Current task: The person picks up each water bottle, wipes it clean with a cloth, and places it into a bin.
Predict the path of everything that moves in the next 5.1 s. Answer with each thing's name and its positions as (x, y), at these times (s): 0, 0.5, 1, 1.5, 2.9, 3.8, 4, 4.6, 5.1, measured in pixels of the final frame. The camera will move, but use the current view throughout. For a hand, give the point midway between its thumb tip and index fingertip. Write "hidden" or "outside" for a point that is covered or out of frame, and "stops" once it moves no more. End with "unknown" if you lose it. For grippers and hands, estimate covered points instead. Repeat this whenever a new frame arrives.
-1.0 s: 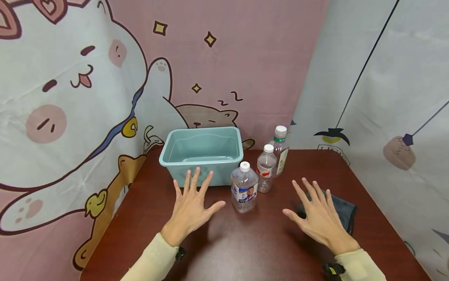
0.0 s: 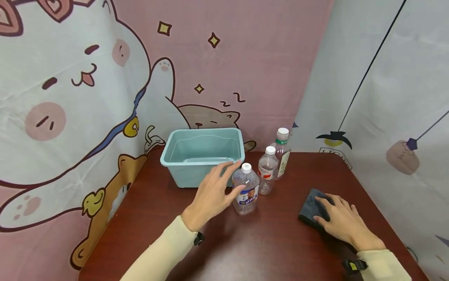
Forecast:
clear water bottle with blue and white label: (246, 190) (246, 191) (246, 192) (241, 193) (235, 200) stops
dark gray cloth: (317, 209) (315, 207) (309, 208) (302, 201) (248, 194) (258, 213) (257, 217) (254, 215) (255, 199)
left hand: (248, 175) (256, 173) (256, 177) (252, 178) (244, 182) stops
right hand: (320, 208) (316, 209) (310, 205) (310, 197) (248, 184) (252, 207) (254, 213) (254, 206) (255, 192)

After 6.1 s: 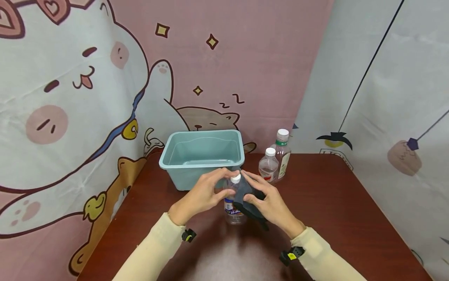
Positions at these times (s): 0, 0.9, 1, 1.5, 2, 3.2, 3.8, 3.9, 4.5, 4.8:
dark gray cloth: (246, 197) (255, 220) (255, 221) (255, 218) (254, 200) (249, 197) (255, 220) (255, 222) (256, 220) (255, 212)
right hand: (247, 185) (253, 211) (253, 213) (253, 208) (254, 191) (248, 187) (255, 210) (255, 212) (255, 205) (255, 196)

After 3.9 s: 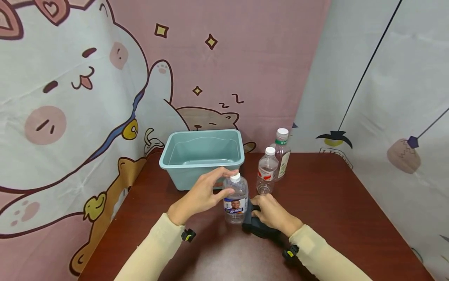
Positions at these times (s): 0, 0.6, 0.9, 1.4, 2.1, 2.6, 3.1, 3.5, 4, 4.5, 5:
dark gray cloth: (255, 221) (256, 219) (255, 211) (253, 197) (249, 198) (267, 195) (268, 196) (265, 195) (255, 190) (243, 194) (249, 197)
right hand: (255, 211) (255, 204) (255, 195) (254, 184) (250, 182) (271, 179) (274, 179) (272, 179) (259, 174) (243, 181) (250, 187)

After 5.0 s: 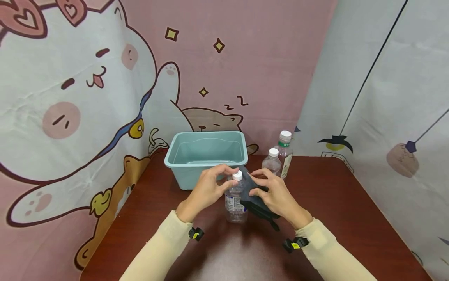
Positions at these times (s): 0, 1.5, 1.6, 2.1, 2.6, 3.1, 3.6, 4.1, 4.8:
dark gray cloth: (253, 196) (255, 217) (255, 217) (258, 207) (254, 194) (252, 194) (255, 196) (258, 205) (258, 220)
right hand: (253, 186) (255, 209) (254, 208) (256, 195) (252, 182) (249, 181) (253, 183) (257, 193) (255, 211)

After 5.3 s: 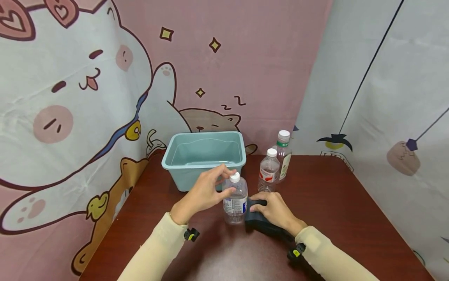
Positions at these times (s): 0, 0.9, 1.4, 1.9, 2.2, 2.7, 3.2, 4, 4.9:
dark gray cloth: (257, 216) (251, 196) (249, 196) (254, 198) (256, 205) (257, 221) (256, 221) (258, 212) (248, 195)
right hand: (254, 205) (249, 182) (247, 183) (251, 186) (254, 194) (253, 210) (254, 210) (255, 196) (247, 182)

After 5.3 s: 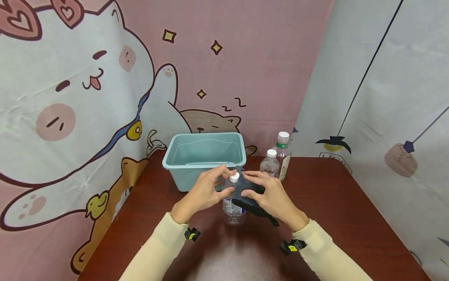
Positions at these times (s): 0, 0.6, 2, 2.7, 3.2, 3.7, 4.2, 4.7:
dark gray cloth: (248, 197) (252, 199) (255, 221) (257, 216) (254, 201) (249, 196) (249, 196) (254, 195)
right hand: (246, 185) (251, 186) (253, 212) (253, 202) (253, 188) (247, 182) (247, 183) (254, 180)

